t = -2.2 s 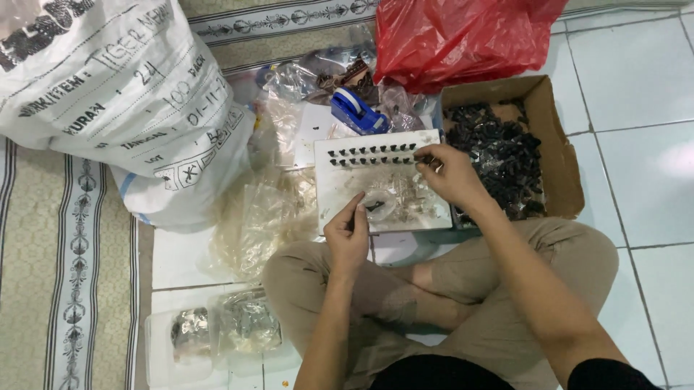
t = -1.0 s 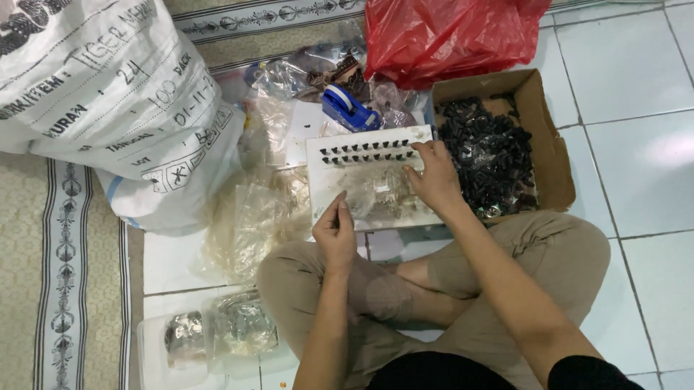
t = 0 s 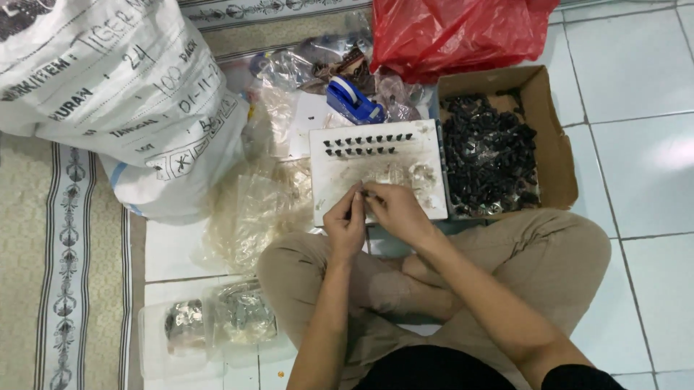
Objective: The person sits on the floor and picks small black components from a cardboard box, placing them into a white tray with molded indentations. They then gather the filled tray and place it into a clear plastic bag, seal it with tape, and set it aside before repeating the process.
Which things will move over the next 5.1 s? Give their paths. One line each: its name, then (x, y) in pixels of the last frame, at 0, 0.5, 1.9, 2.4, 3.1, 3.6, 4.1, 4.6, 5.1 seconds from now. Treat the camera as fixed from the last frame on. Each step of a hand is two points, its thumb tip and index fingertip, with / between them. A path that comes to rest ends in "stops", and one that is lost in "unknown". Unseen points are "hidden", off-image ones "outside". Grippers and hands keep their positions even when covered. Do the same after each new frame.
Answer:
small clear plastic bag: (368, 206) (371, 188) (364, 185) (360, 191) (360, 188) (355, 191) (355, 184) (356, 183) (356, 193)
pair of small black components: (390, 144) (390, 144) (390, 144) (369, 178) hidden hidden hidden hidden hidden
pair of small black components: (380, 145) (380, 145) (380, 145) (380, 145) (380, 145) (361, 178) hidden hidden hidden
pair of small black components: (370, 145) (370, 145) (370, 145) (370, 145) (370, 145) (370, 145) (370, 145) (372, 141) (353, 183)
left hand: (356, 194)/(359, 182) (354, 196)/(358, 183) (349, 194)/(353, 181) (348, 190)/(350, 180) (342, 191)/(346, 181) (338, 187)/(340, 178) (335, 192)/(338, 183) (338, 188)/(342, 179) (341, 191)/(345, 180)
right hand: (365, 198)/(357, 188) (405, 141)/(402, 126) (392, 160)/(387, 123) (365, 186)/(361, 172) (371, 161)/(376, 127) (354, 185)/(353, 172) (383, 158)/(375, 146) (366, 145)/(364, 136) (359, 182)/(352, 173)

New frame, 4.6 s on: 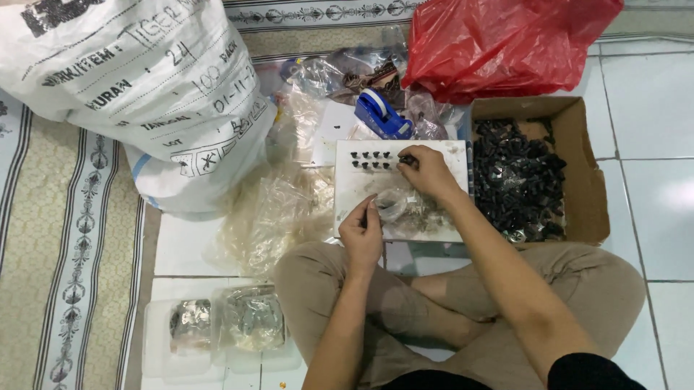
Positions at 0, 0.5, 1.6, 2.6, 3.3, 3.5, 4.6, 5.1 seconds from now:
small clear plastic bag: (391, 204) (393, 216) (380, 215) (378, 210) (388, 212) stops
pair of small black components: (407, 160) (392, 207) hidden hidden hidden hidden hidden hidden
pair of small black components: (386, 159) (386, 159) (382, 206) hidden hidden hidden hidden hidden
pair of small black components: (375, 159) (375, 159) (375, 159) (386, 199) hidden hidden hidden hidden
pair of small black components: (355, 159) (355, 159) (355, 159) (355, 159) (355, 159) (355, 159) (358, 156) (394, 190)
right hand: (402, 165)/(400, 155) (400, 206)/(393, 195) (388, 212)/(377, 200) (385, 207)/(379, 194) (366, 176)/(365, 149) (369, 170)/(367, 158) (348, 169)/(348, 146) (394, 197)/(388, 183)

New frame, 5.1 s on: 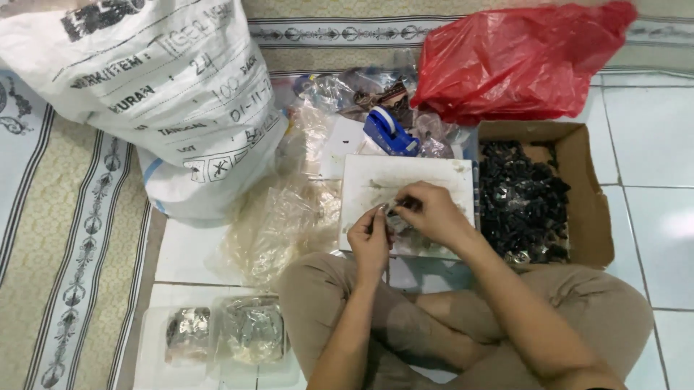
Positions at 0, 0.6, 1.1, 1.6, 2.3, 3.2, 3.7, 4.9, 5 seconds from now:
small clear plastic bag: (395, 221) (415, 227) (417, 190) (414, 203) (422, 201) (416, 209) (419, 210) stops
left hand: (381, 212)/(387, 208) (410, 230)/(398, 215) (425, 212)/(422, 197) (407, 231)/(412, 221) (422, 185)/(397, 171) (404, 239)/(411, 239) (416, 202)/(396, 193) (412, 250)/(417, 245) (416, 256)/(420, 244)
right hand: (399, 210)/(394, 197) (414, 223)/(414, 214) (438, 203)/(435, 187) (441, 233)/(434, 220) (444, 236)/(434, 220) (436, 241)/(432, 238) (439, 250)/(428, 240) stops

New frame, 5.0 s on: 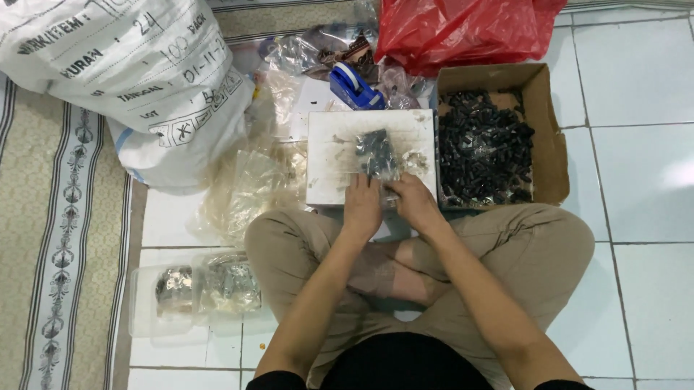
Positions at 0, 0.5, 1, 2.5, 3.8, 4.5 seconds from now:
left hand: (372, 200)/(376, 188) (371, 142)/(359, 134) (383, 161)/(376, 126) (390, 187)/(386, 147) (378, 207)/(382, 200) (381, 207)/(379, 195)
right hand: (399, 194)/(388, 189) (398, 201)/(385, 185) (402, 190)/(390, 185) (406, 202)/(398, 197) (408, 197)/(408, 196) (403, 191)/(401, 184)

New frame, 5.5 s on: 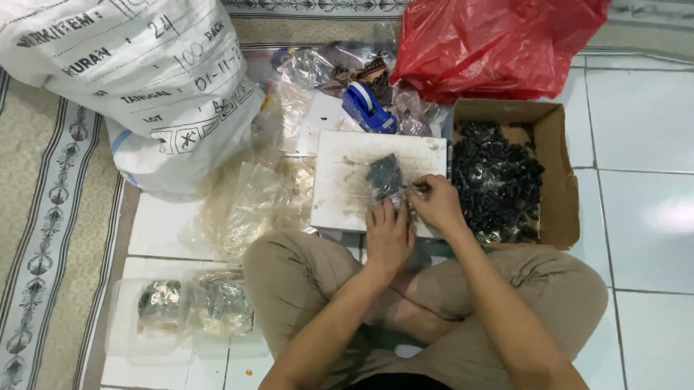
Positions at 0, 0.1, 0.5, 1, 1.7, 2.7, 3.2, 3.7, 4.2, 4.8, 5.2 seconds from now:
small clear plastic bag: (385, 180) (386, 179) (388, 182) (390, 184) (391, 185) (388, 184) (387, 179) (386, 178) (386, 177) (391, 191) (397, 191)
strip of clear tape: hidden hidden hidden hidden (383, 111) (398, 119) (395, 196) (389, 194) hidden hidden hidden
left hand: (411, 227)/(403, 202) (415, 225)/(404, 200) (416, 224)/(399, 195) (416, 224)/(399, 195) (416, 226)/(399, 195) (414, 225)/(397, 198) (407, 232)/(393, 205) (406, 238)/(392, 207) (397, 219)/(397, 210) (370, 188)/(378, 184) (371, 197)/(365, 198)
right hand: (412, 193)/(416, 185) (418, 173)/(419, 166) (382, 111)/(388, 103) (379, 110)/(382, 118) (382, 115)/(382, 113) (406, 121)/(402, 116) (398, 198)/(401, 187) (392, 194)/(399, 188) (427, 190)/(424, 197) (409, 190)/(409, 184) (403, 194)/(416, 180)

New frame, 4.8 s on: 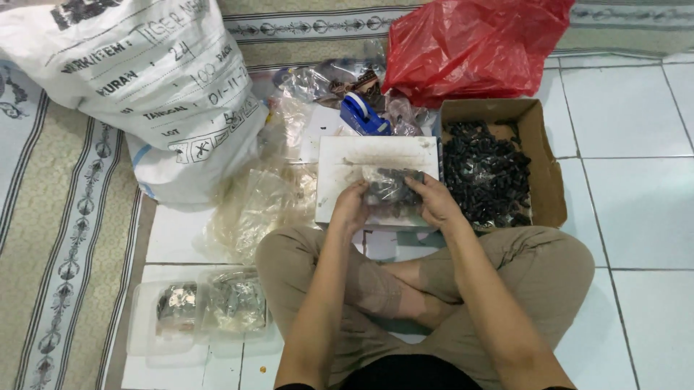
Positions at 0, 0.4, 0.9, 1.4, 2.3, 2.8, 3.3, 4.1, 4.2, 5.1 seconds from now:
small clear plastic bag: (388, 185) (395, 186) (389, 191) (398, 185) (223, 304) (214, 304) (220, 301) (220, 301) (220, 301) hidden
left hand: (368, 180)/(375, 177) (369, 188)/(365, 191) (392, 210)/(379, 181) (368, 194)/(365, 190) (208, 338)/(179, 332) (249, 319)/(210, 306) (421, 213)/(426, 200) (476, 206)/(476, 194) (478, 205)/(475, 195) (475, 185)/(476, 184)
right hand: (402, 176)/(402, 172) (399, 183)/(410, 171) (382, 207)/(391, 178) (406, 180)/(414, 175) (198, 307)/(190, 298) (207, 308)/(189, 297) (457, 177)/(456, 166) (492, 194)/(486, 188) (495, 192)/(490, 192) (476, 191)/(477, 195)

